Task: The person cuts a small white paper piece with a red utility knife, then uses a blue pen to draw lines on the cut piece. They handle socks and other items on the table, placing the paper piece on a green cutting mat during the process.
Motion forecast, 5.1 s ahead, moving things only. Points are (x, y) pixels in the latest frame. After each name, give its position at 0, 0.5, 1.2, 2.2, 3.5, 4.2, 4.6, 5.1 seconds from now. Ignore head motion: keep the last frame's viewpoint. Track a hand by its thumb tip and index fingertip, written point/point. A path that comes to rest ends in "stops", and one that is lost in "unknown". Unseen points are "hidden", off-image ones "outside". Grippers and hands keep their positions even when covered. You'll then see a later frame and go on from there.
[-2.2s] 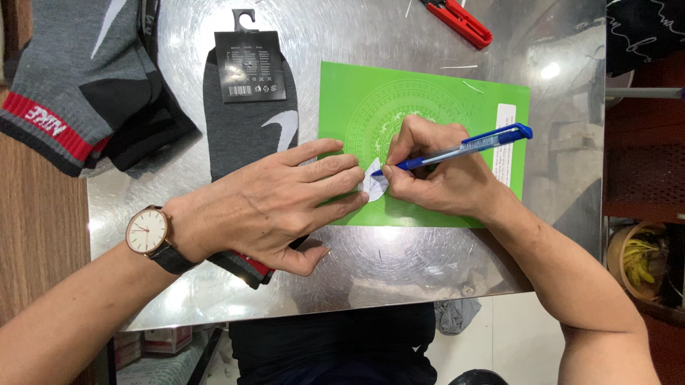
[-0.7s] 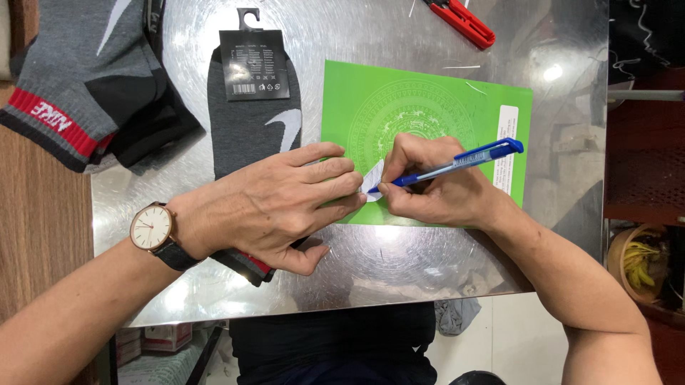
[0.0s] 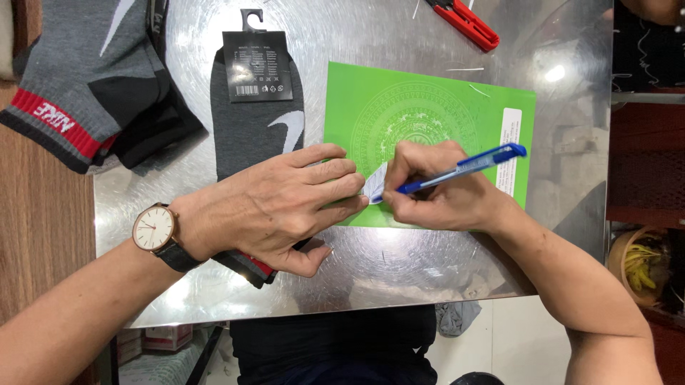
blue ballpoint pen: (449, 174) (468, 164) (444, 179) (446, 181) (447, 180) stops
white leaf-shaped paper cutout: (374, 185) (364, 178) (358, 178) stops
left hand: (326, 251)/(357, 198) (326, 245)/(352, 193) (322, 244)/(342, 199) stops
right hand: (389, 197)/(403, 189) (399, 184)/(411, 175) (382, 194)/(396, 185) (383, 198)/(399, 188) (384, 196)/(399, 187) (383, 178)/(395, 171) (380, 188)/(394, 179) (380, 188)/(394, 179)

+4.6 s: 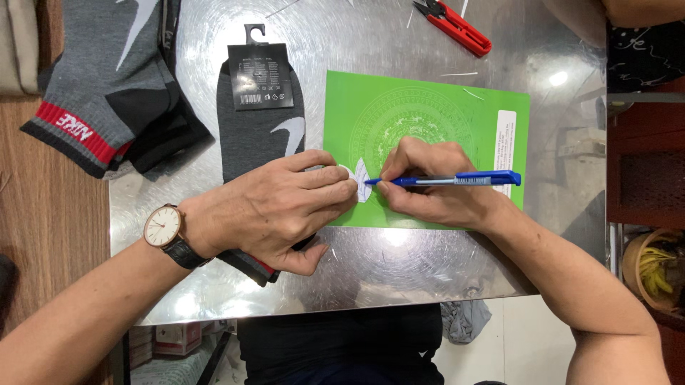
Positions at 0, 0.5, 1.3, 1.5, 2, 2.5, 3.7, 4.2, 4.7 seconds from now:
blue ballpoint pen: (443, 180) (443, 178) (445, 183) (443, 181) (450, 174) (452, 176) (450, 175) (447, 166) (447, 176)
right hand: (382, 190)/(395, 181) (381, 189)/(395, 180) (384, 199)/(400, 190) (382, 193)/(396, 185) (388, 176)/(401, 168) (386, 183)/(398, 176) (388, 194)/(401, 186) (384, 182)/(399, 175) (386, 192)/(401, 186)

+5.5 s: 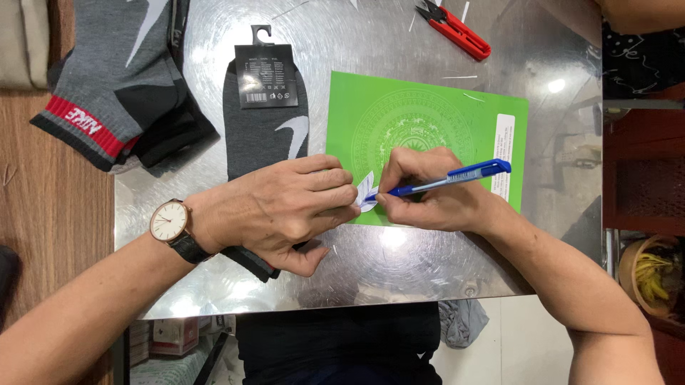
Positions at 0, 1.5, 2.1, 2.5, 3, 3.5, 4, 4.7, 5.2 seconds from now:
blue ballpoint pen: (439, 182) (437, 196) (437, 190) (459, 173) (439, 191) (437, 185) (440, 176) (435, 187) (437, 187)
right hand: (381, 201)/(396, 193) (378, 212)/(394, 200) (378, 205)/(394, 195) (392, 192)/(405, 185) (381, 205)/(395, 195) (378, 191)/(391, 182) (380, 177)/(394, 171) (379, 196)/(392, 186) (378, 188)/(392, 178)

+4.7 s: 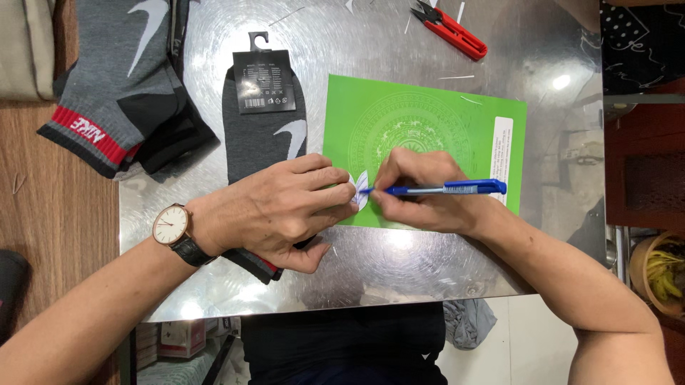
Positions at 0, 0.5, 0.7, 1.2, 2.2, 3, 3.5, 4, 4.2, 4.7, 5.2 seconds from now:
blue ballpoint pen: (433, 189) (435, 188) (440, 181) (443, 182) (438, 199) (447, 180) (442, 178) (440, 171) (439, 171) (435, 182) (451, 177)
right hand: (378, 198)/(391, 189) (376, 191)/(390, 181) (380, 182)/(394, 176) (384, 188)/(396, 182) (379, 213)/(397, 202) (387, 194)/(399, 186) (383, 190)/(396, 183) (382, 177)/(393, 170) (382, 175)/(394, 168) (378, 184)/(390, 175) (385, 181)/(398, 174)

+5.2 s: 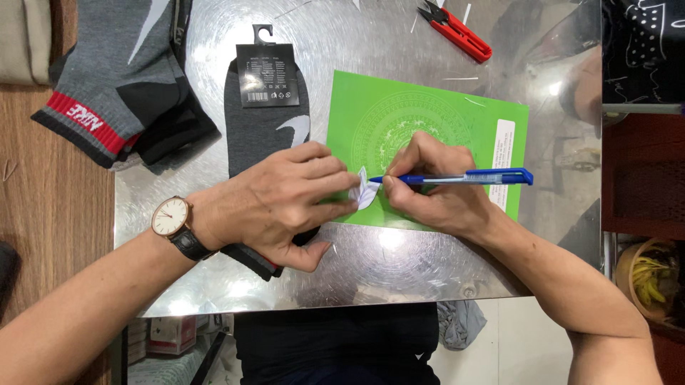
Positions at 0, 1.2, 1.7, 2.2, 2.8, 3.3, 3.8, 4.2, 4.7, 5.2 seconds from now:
blue ballpoint pen: (452, 179) (437, 173) (443, 174) (441, 127) stops
white leaf-shaped paper cutout: (364, 189) (368, 177) (372, 176) (375, 189) (384, 208) (368, 218) (284, 72) (291, 64) (290, 68) (289, 59)
gray Nike socks with red cuff: (269, 145) (269, 145) (269, 145) (269, 145) (272, 180) (271, 171) (265, 177) (263, 170) stops
left hand: (322, 247)/(346, 204) (323, 234)/(345, 188) (321, 228)/(352, 179) (324, 224)/(354, 181) (289, 117)/(268, 96) (264, 91)/(258, 96) (265, 93)/(257, 91) (266, 87)/(257, 89) (270, 86)/(263, 83) (272, 84)/(262, 83)
right hand: (386, 182)/(398, 175) (378, 185)/(390, 178) (386, 192)/(398, 186) (424, 136)/(419, 120) (387, 236)/(388, 193) (386, 210)/(376, 205) (300, 90)/(296, 69) (298, 82)/(287, 43) (309, 73)/(317, 70) (308, 63)/(318, 66)

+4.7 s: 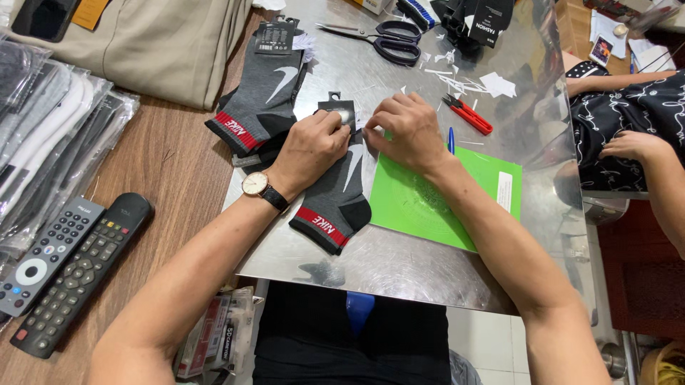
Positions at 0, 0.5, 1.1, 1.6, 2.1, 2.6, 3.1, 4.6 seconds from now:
white leaf-shaped paper cutout: (360, 127) (360, 122) (359, 123) hidden hidden hidden (312, 55) (312, 55)
gray Nike socks with red cuff: (338, 183) (337, 182) (337, 180) (343, 177) (362, 187) (288, 121) (272, 101) (272, 101)
black Gucci socks with white cuff: (485, 18) (485, 18) (485, 18) (485, 18) (485, 18) (485, 18) (485, 18) (502, 7)
left hand: (347, 135)/(343, 133) (348, 134)/(342, 133) (350, 139)/(341, 137) (352, 149)/(338, 138) (354, 195)/(343, 170) (274, 193)/(271, 178) (329, 235)/(322, 227) (428, 313)/(414, 303)
right hand: (369, 132)/(374, 130) (369, 127)/(375, 128) (366, 126)/(371, 123) (358, 111)/(365, 93) (413, 146)/(431, 127) (337, 41)/(342, 21) (342, 136)/(346, 124) (483, 62)/(490, 38)

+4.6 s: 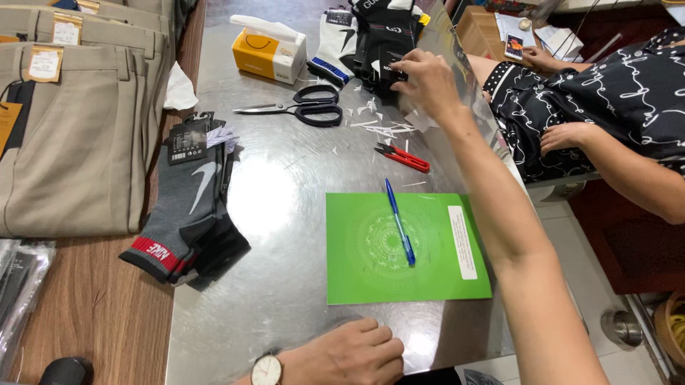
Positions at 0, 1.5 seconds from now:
black Gucci socks with white cuff: (387, 41) (266, 284)
left hand: (394, 376)/(379, 368) (375, 327)/(365, 280)
right hand: (394, 88)/(393, 65) (330, 91)/(325, 72)

